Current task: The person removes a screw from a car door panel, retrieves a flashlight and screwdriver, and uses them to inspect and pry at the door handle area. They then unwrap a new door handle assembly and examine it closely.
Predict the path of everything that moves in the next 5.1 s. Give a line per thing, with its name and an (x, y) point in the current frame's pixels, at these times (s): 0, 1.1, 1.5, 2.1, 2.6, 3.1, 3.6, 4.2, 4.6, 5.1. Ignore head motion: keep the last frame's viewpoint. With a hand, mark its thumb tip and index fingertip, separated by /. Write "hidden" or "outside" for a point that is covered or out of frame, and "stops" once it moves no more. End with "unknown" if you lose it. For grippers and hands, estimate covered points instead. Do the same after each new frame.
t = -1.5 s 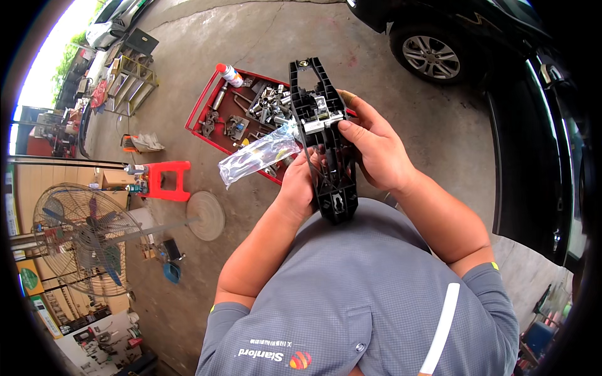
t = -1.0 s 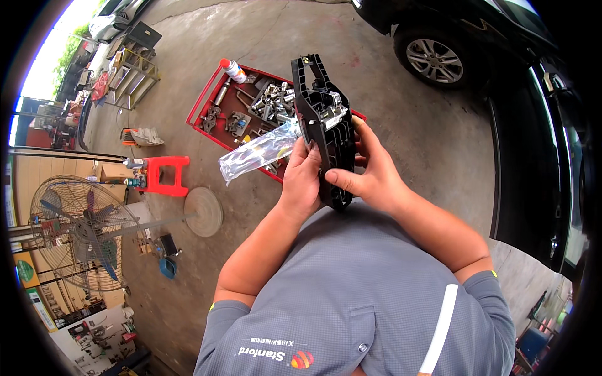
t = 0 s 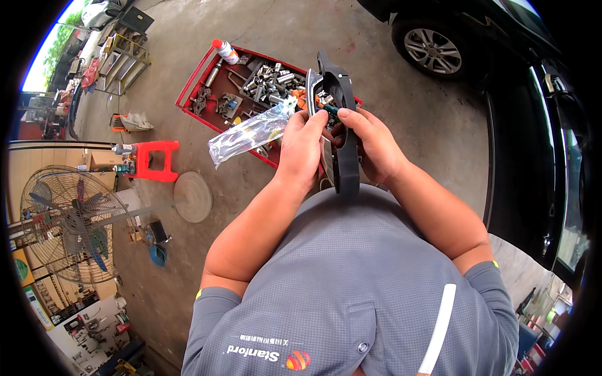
black car door handle assembly: (338, 125) (312, 115) (308, 116) (296, 115) (283, 119) (263, 126) (268, 129) (270, 136) (273, 135) (279, 134)
left hand: (319, 109)/(325, 115) (332, 136)/(337, 117) (327, 136)/(335, 119) (305, 117)/(325, 115) (293, 115)/(314, 109) (254, 103)/(273, 106) (259, 110)/(272, 113) (264, 116)/(276, 120) (268, 117)/(281, 122) (271, 117)/(282, 118)
right hand: (343, 110)/(334, 118) (321, 168)/(350, 104) (322, 171)/(348, 102) (317, 170)/(333, 100) (312, 172)/(316, 103) (330, 171)/(333, 116) (326, 186)/(331, 122) (327, 193)/(333, 129) (330, 194)/(336, 129) (331, 194)/(338, 128)

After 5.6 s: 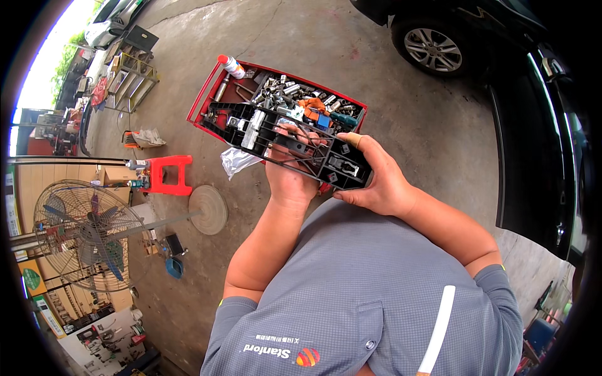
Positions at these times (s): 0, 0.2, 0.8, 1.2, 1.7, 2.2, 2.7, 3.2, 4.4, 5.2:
black car door handle assembly: (285, 144) (290, 147) (329, 145) (326, 144) (320, 143) (321, 140) (316, 141) (313, 143) (314, 141) (307, 145)
left hand: (280, 129)/(290, 130) (283, 131)/(295, 130) (293, 140)/(261, 105) (286, 137)/(265, 104) (285, 134)/(263, 103) (279, 132)/(269, 100) (282, 131)/(260, 105) (278, 127)/(257, 101) (275, 124)/(229, 99) (249, 137)/(197, 123)
right hand: (339, 196)/(341, 135) (344, 193)/(345, 134) (391, 184)/(388, 127) (391, 181)/(386, 125) (389, 185)/(382, 124) (384, 178)/(381, 127) (378, 179)/(375, 127) (369, 176)/(369, 128) (370, 194)/(379, 140) (379, 193)/(381, 126)

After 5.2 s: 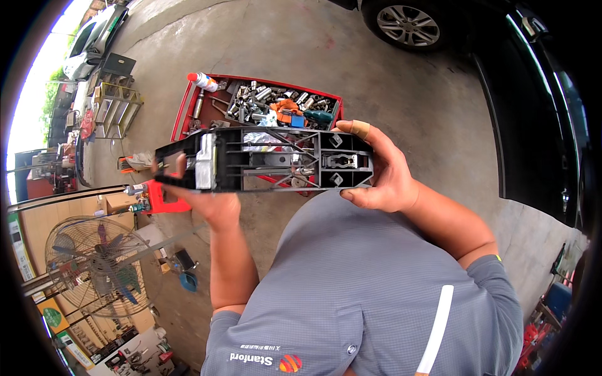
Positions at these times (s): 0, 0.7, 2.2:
black car door handle assembly: (263, 161) (262, 198) (267, 148)
left hand: (211, 162)/(164, 157) (144, 247)/(142, 196) (296, 172)/(250, 112)
right hand: (346, 198)/(339, 125) (361, 197)/(341, 120) (303, 179)/(298, 114)

